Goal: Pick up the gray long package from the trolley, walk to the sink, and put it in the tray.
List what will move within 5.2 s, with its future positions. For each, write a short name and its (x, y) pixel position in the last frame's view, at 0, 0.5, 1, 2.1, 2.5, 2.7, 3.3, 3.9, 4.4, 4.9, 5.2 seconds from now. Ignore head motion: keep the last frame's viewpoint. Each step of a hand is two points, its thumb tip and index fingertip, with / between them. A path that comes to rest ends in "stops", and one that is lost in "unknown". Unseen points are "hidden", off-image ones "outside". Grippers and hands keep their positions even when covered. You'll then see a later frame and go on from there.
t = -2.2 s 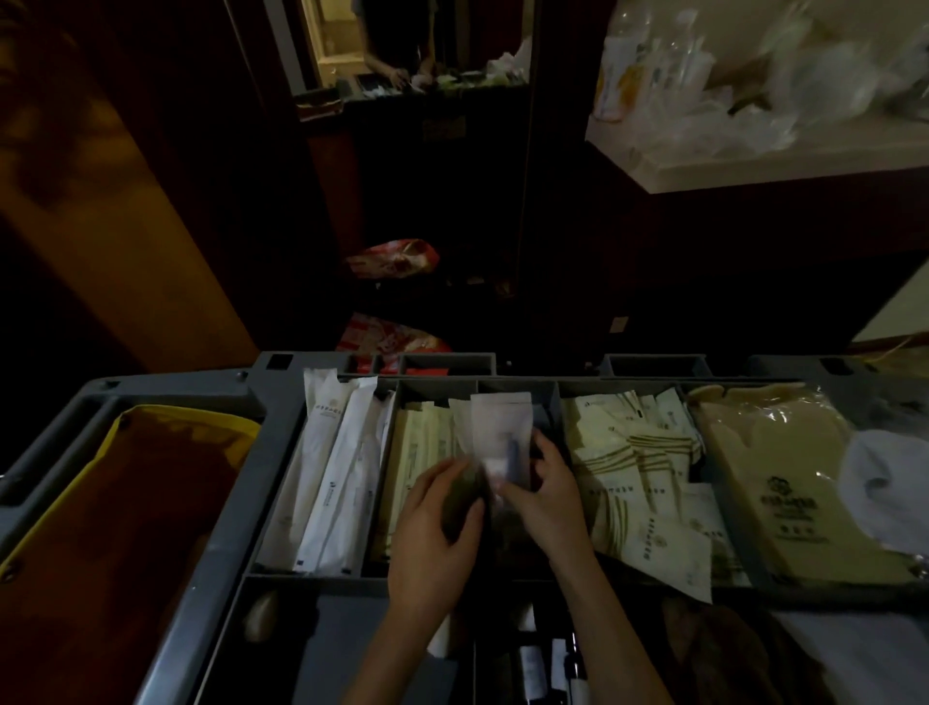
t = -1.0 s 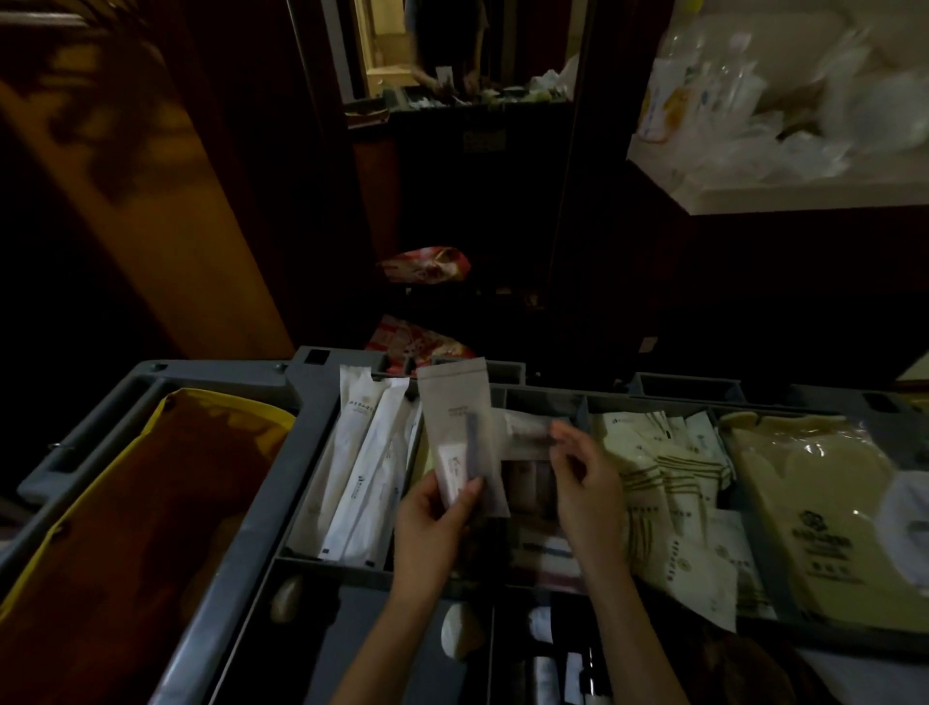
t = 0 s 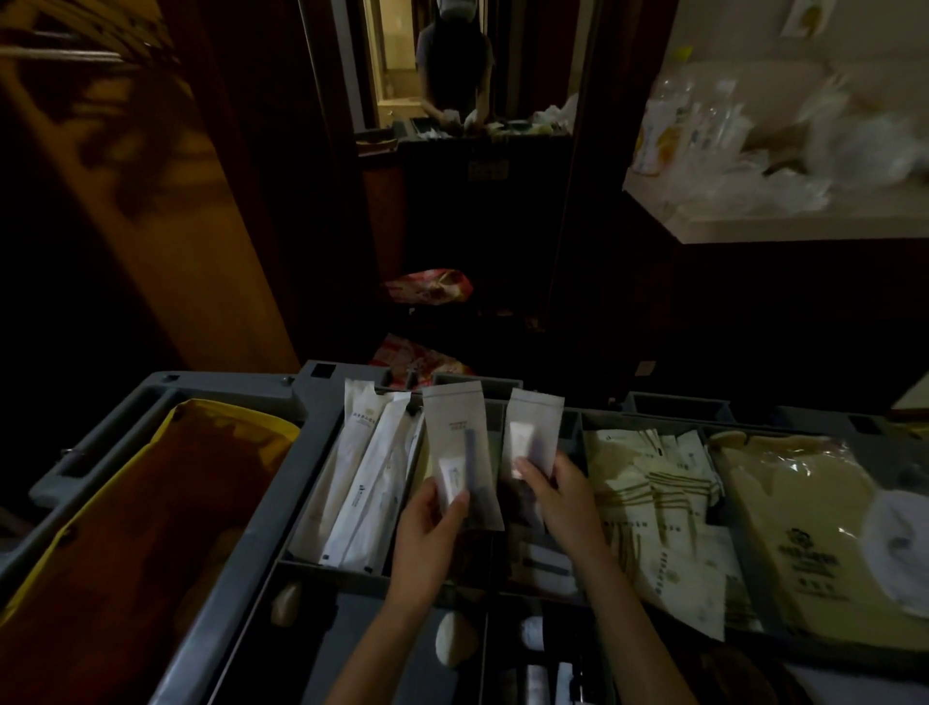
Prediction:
gray long package with razor and white tube: (462, 454) (471, 457) (471, 457) (559, 598) outside hidden hidden hidden hidden hidden hidden
gray long package with razor: (531, 440) (539, 466) (523, 473) outside hidden hidden hidden hidden hidden hidden hidden
left hand: (464, 491)/(469, 475) (471, 497)/(477, 492) (472, 498)/(479, 484) (543, 684)/(549, 639) outside unknown
right hand: (518, 461)/(520, 453) (529, 460)/(516, 456) (499, 508)/(513, 449) outside/(621, 704) unknown

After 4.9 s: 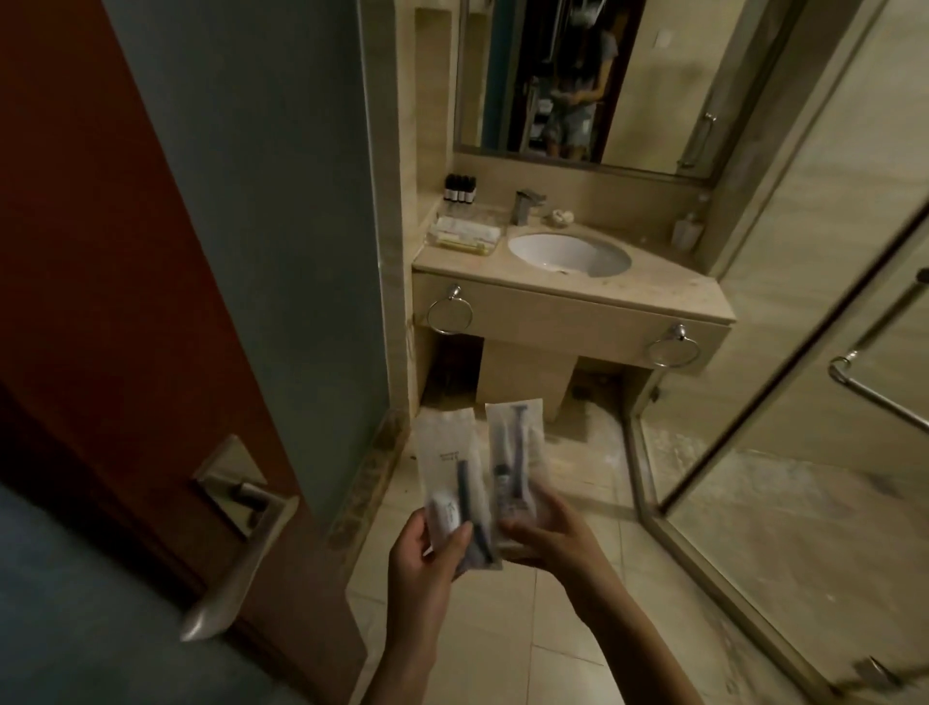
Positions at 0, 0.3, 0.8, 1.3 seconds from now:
gray long package with razor and white tube: (457, 487) (421, 431) (447, 394) (490, 317)
gray long package with razor: (518, 468) (507, 426) (515, 437) (543, 310)
left hand: (468, 528)/(456, 502) (426, 459)/(426, 448) (449, 414)/(450, 406) (492, 327)/(492, 322)
right hand: (496, 523)/(505, 482) (515, 471)/(519, 444) (540, 411)/(537, 406) (556, 287)/(551, 284)

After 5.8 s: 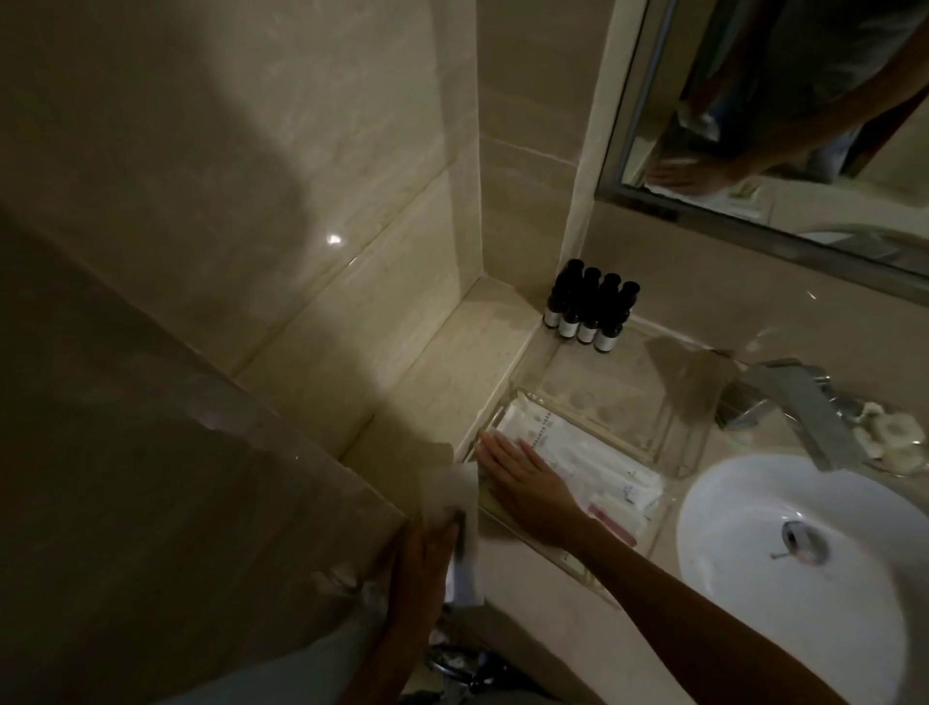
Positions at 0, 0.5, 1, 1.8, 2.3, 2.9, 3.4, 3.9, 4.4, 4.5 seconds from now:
gray long package with razor and white tube: hidden hidden (511, 540) (562, 457) (567, 485) (583, 495) (590, 501) (586, 502) stops

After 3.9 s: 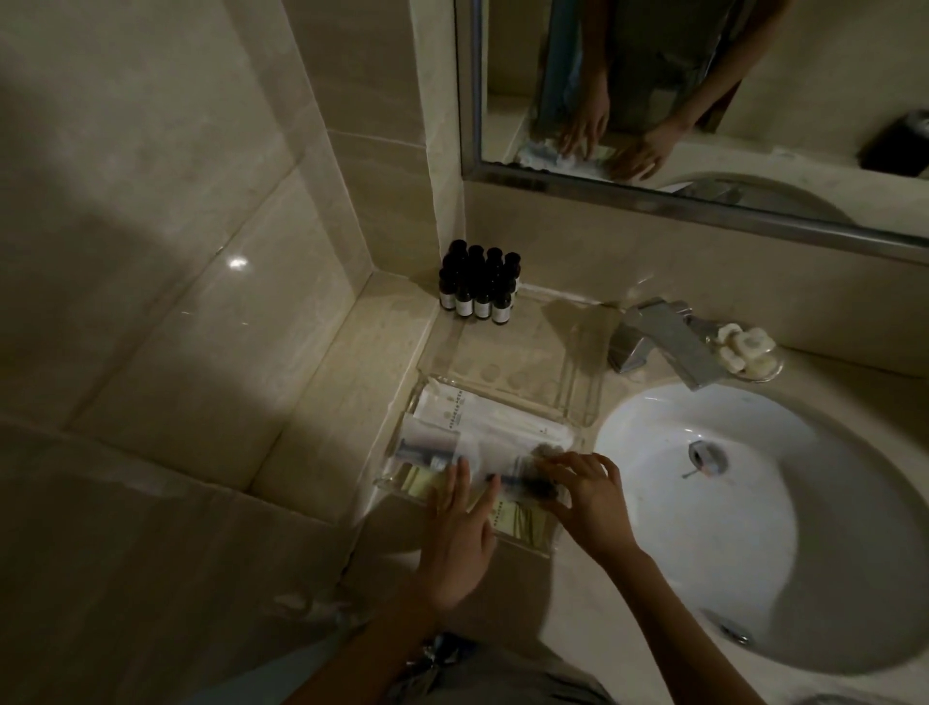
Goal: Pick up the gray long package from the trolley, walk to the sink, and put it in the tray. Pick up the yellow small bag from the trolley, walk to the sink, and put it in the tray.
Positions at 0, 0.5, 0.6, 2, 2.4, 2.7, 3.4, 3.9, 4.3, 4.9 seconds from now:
left hand: (491, 514)/(498, 465) (486, 512)/(478, 456) (488, 517)/(477, 459) (439, 513)/(423, 458) (409, 558)/(396, 535) (364, 619)/(368, 601) outside unknown
right hand: (544, 504)/(539, 476) (546, 533)/(539, 484) (538, 552)/(534, 496) (499, 496)/(490, 474) (439, 514)/(428, 506) (368, 597)/(358, 582) outside unknown

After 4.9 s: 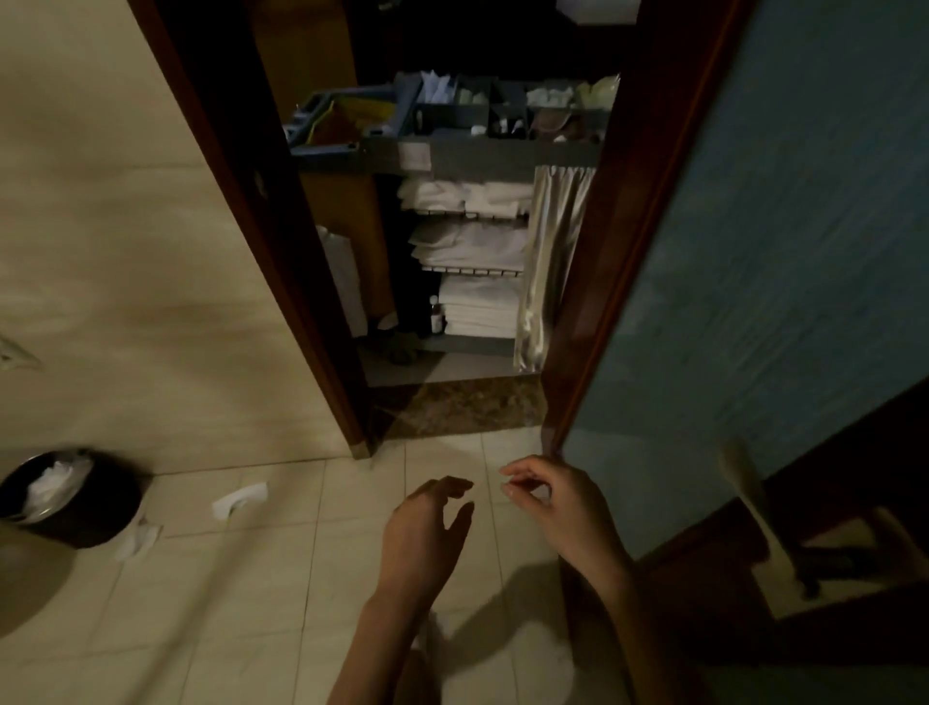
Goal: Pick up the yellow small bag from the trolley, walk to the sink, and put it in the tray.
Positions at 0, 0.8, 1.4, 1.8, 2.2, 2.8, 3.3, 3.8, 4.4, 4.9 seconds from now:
small pale yellow striped bag: hidden (550, 99) (550, 99) (550, 99) (550, 99) (550, 99) (546, 99) (512, 81) (510, 83) (502, 76)
left hand: (473, 499)/(475, 473) (411, 270)/(419, 266) (468, 181)/(473, 175) (498, 130)/(502, 124) (519, 106)/(527, 100) (507, 89)/(510, 82) (511, 94)/(514, 77) (503, 86)/(504, 69) (501, 92)/(504, 74) (501, 80)/(499, 74)
right hand: (504, 488)/(500, 472) (426, 262)/(435, 266) (485, 171)/(483, 166) (522, 128)/(520, 120) (538, 105)/(537, 99) (536, 95)/(538, 89) (540, 102)/(560, 83) (515, 80)/(507, 70) (533, 98)/(546, 91) (537, 101)/(548, 94)

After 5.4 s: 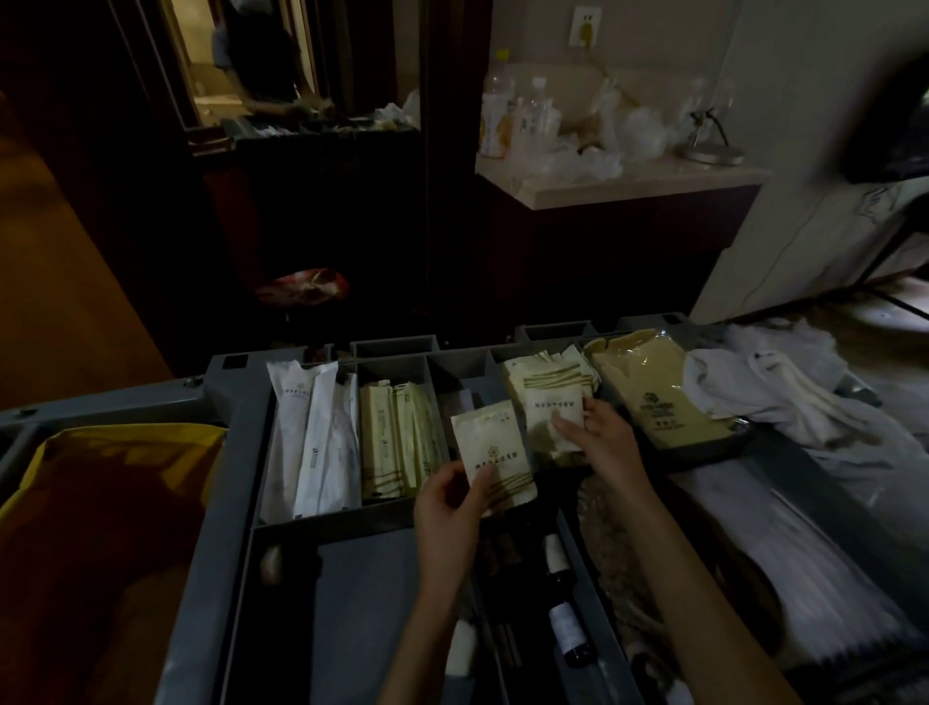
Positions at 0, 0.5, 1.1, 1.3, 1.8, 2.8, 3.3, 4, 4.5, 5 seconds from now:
small pale yellow striped bag: (493, 458) (545, 501) (771, 700) outside hidden hidden hidden hidden hidden hidden
small pale yellow striped bag: (555, 417) (602, 512) outside outside hidden hidden hidden hidden hidden hidden
left hand: (490, 467)/(494, 464) (530, 500)/(533, 493) outside/(778, 692) outside unknown
right hand: (554, 421)/(562, 405) (587, 538)/(589, 494) outside outside unknown

